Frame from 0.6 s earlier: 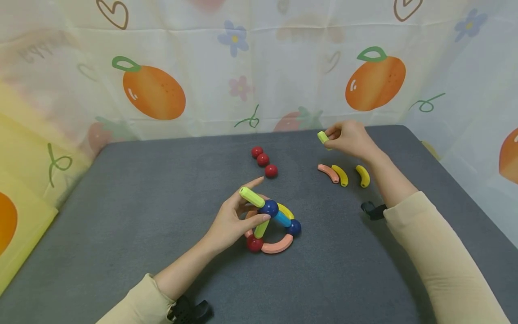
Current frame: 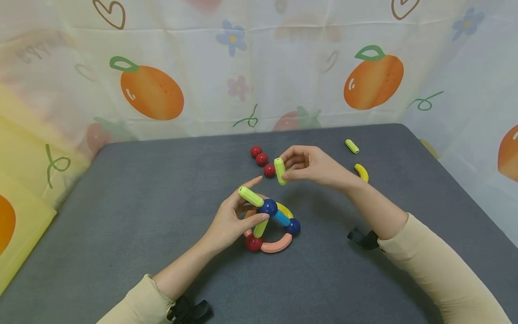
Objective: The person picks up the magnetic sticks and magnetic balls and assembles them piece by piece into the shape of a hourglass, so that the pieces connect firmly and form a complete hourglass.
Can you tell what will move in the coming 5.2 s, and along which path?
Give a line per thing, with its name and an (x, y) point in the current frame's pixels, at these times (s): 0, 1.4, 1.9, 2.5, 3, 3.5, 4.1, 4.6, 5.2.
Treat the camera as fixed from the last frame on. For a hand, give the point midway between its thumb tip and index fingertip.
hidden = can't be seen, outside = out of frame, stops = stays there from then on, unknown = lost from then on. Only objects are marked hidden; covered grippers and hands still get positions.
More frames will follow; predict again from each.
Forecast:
light green straight magnetic stick: (280, 171) (271, 187) stops
red magnetic ball: (270, 171) (270, 171) (270, 171) (270, 171) (268, 170) (269, 160) (244, 164) (236, 175) (236, 179)
left hand: (260, 196) (262, 199) (261, 198) (262, 197) (262, 197) (259, 193) (255, 191) (255, 194) (249, 192)
right hand: (277, 170) (267, 184) (272, 156) (262, 165) (260, 171) (258, 160) (240, 161) (233, 172) (231, 177)

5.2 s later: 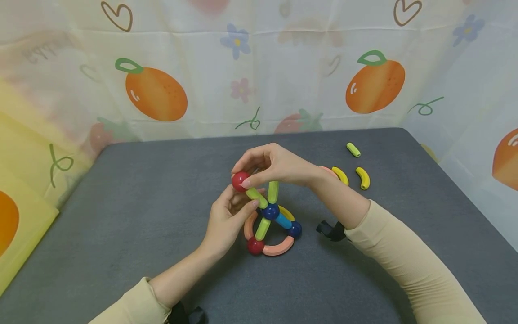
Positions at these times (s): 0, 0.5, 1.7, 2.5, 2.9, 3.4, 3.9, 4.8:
red magnetic ball: hidden hidden (263, 163) (269, 165) (272, 161) (275, 152) (277, 150) (275, 167)
right hand: (235, 179) (240, 167) (258, 158) (261, 164) (264, 161) (267, 151) (270, 148) (269, 166)

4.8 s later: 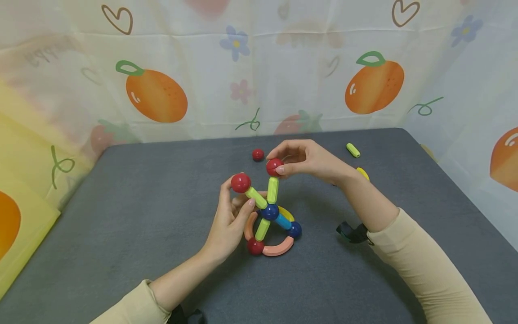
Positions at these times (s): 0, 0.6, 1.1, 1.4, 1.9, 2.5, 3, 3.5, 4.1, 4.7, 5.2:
pink curved magnetic stick: (331, 175) (331, 175) (331, 175) (331, 175) (331, 175) (331, 175) (331, 174) (331, 174) (296, 148) (252, 155) (249, 161)
right hand: (268, 167) (265, 173) (266, 170) (280, 157) (318, 134) (325, 159) (317, 170) (315, 170) (285, 148) (249, 150) (242, 161)

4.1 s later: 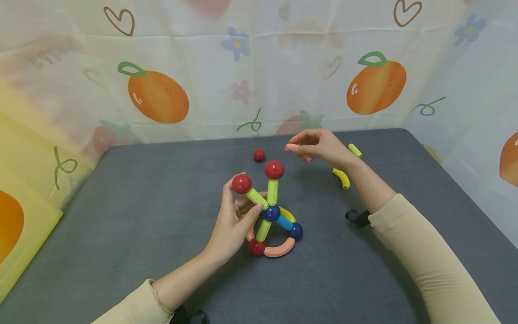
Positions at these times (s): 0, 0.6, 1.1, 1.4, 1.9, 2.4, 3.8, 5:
pink curved magnetic stick: (296, 148) (253, 155) (250, 162) (250, 161) (251, 161) (252, 160) (256, 163) (253, 168)
left hand: (250, 190) (251, 190) (251, 190) (250, 189) (247, 178) stops
right hand: (286, 148) (250, 151) (243, 162) (243, 162) (246, 156) (258, 161) (269, 167) (267, 172)

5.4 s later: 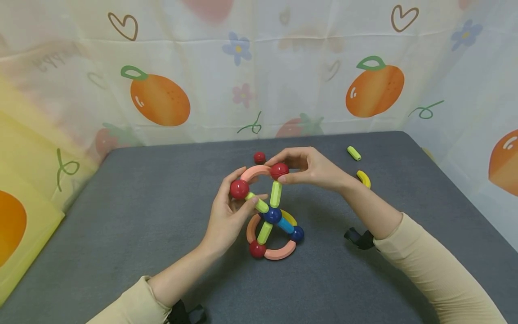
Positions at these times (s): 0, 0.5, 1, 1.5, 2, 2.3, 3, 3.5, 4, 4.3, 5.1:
right hand: (268, 174) (269, 173) (271, 174) (271, 176) (272, 175) (274, 171) (324, 146) (347, 139) (350, 141) (348, 146) (349, 147)

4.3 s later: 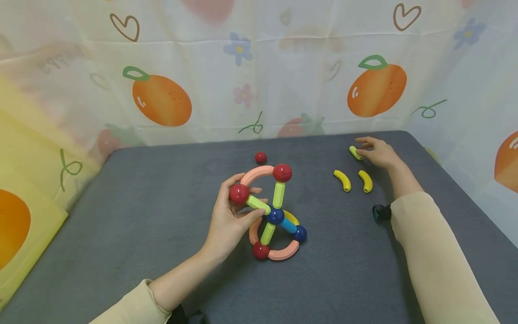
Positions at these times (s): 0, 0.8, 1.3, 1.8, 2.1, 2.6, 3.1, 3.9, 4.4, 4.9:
light green straight magnetic stick: (356, 153) (357, 149) (336, 136) (310, 152) (297, 175) (279, 204) (278, 209) stops
right hand: (350, 145) (351, 146) (329, 134) (305, 151) (291, 176) (274, 206) (273, 212) (298, 152) (283, 139) (268, 145)

